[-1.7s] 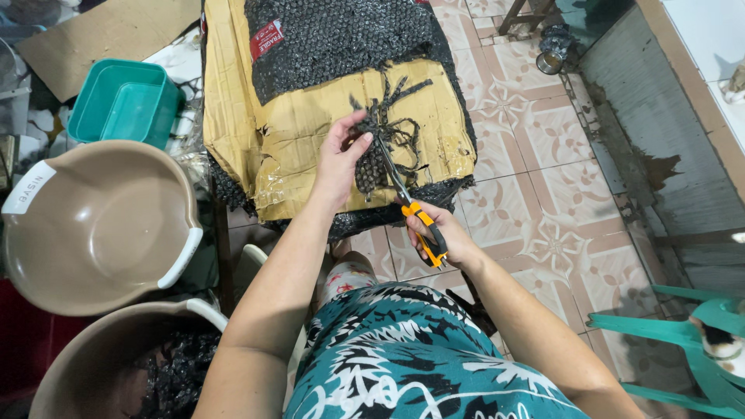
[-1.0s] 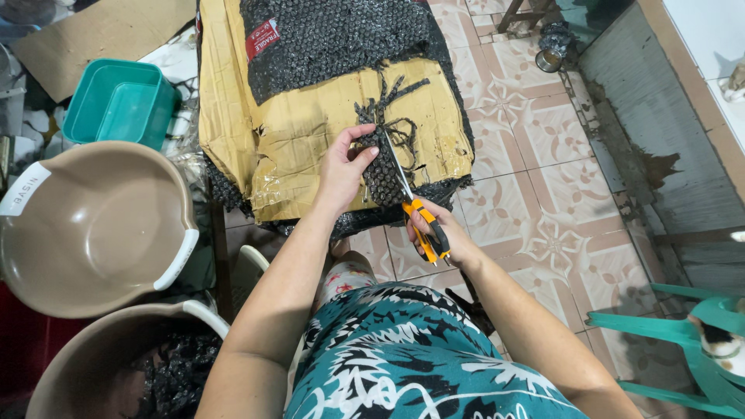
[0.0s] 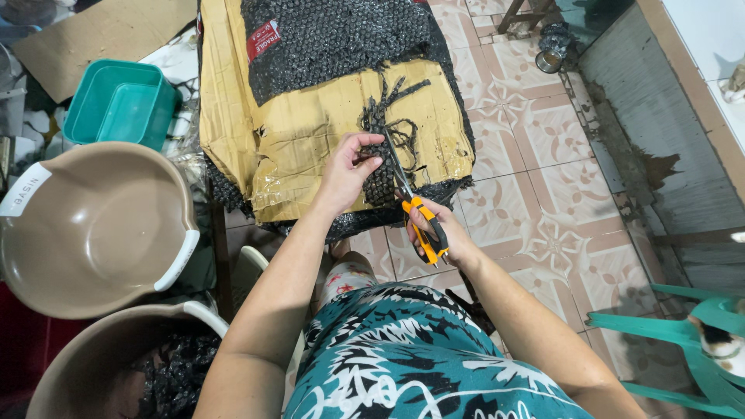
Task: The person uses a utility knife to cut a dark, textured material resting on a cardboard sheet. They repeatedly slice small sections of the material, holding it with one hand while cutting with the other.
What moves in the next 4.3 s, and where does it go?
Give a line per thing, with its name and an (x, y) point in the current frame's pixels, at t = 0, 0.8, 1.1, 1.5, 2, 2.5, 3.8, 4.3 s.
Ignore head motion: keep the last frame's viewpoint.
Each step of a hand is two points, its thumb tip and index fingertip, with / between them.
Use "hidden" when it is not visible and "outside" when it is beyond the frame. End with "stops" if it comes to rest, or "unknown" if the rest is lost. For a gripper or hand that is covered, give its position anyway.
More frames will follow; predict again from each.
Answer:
orange and black scissors: (411, 203) (410, 200) (410, 199) (410, 199) (409, 197) (407, 193) (421, 164) (424, 156)
small piece of black bubble wrap: (377, 172) (374, 165) (379, 167) (376, 167) (375, 170) (374, 174) (381, 167) (393, 185)
left hand: (380, 162)/(381, 142) (379, 152)/(378, 145) (382, 155)/(382, 148) (382, 161)/(383, 150) (383, 164)/(385, 153) (380, 161)/(382, 151) (380, 152)/(380, 141) (393, 184)/(392, 158)
right hand: (411, 210)/(399, 197) (409, 212)/(400, 203) (406, 211)/(400, 201) (409, 207)/(399, 200) (404, 206)/(396, 192) (403, 200)/(394, 188) (398, 183)/(413, 149) (402, 176)/(413, 150)

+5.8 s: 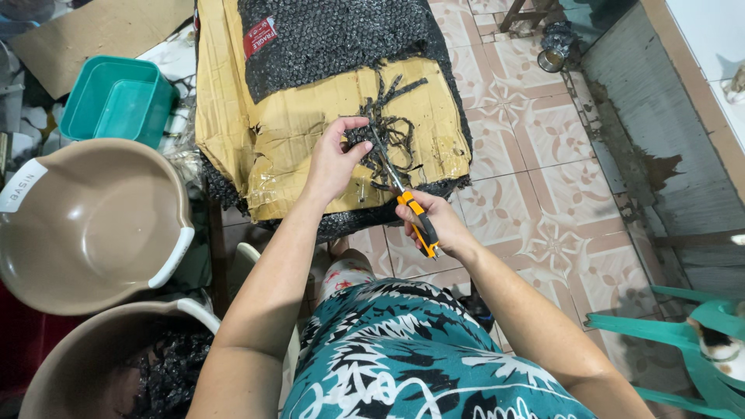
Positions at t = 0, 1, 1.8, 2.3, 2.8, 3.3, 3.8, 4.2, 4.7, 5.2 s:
small piece of black bubble wrap: (361, 142) (368, 145) (368, 158) (375, 165) (377, 171) (379, 173) (374, 167) (373, 173) (373, 178) (373, 184)
left hand: (369, 147)/(365, 124) (380, 163)/(377, 133) (368, 143)/(366, 122) (376, 154)/(374, 133) (379, 161)/(376, 137) (385, 164)/(379, 144) (377, 151)/(375, 135) (379, 155)/(378, 139) (378, 158)/(378, 143) (382, 168)/(385, 152)

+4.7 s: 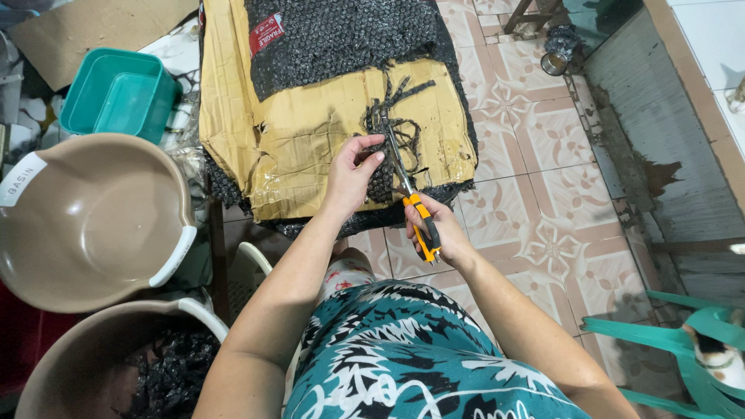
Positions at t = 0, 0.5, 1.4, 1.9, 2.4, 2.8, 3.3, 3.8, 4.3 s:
orange and black scissors: (411, 198) (413, 194) (414, 193) (412, 190) (419, 168) (422, 157) (415, 179) (406, 196) (405, 200)
small piece of black bubble wrap: (376, 176) (376, 183) (371, 183) (363, 185) (383, 176) (395, 170) (359, 139) stops
left hand: (382, 156)/(383, 141) (385, 166)/(389, 151) (381, 168)/(385, 153) (374, 168)/(380, 153) (385, 171)/(380, 138) (388, 173)/(367, 150) (365, 150)/(359, 139) (370, 143)/(363, 135) (370, 146)/(360, 141)
right hand: (405, 205)/(401, 206) (411, 202)/(401, 190) (412, 201)/(401, 189) (405, 203)/(401, 190) (403, 191)/(419, 157) (404, 180)/(413, 153) (407, 187)/(402, 182) (401, 207)/(393, 191) (397, 214)/(393, 195)

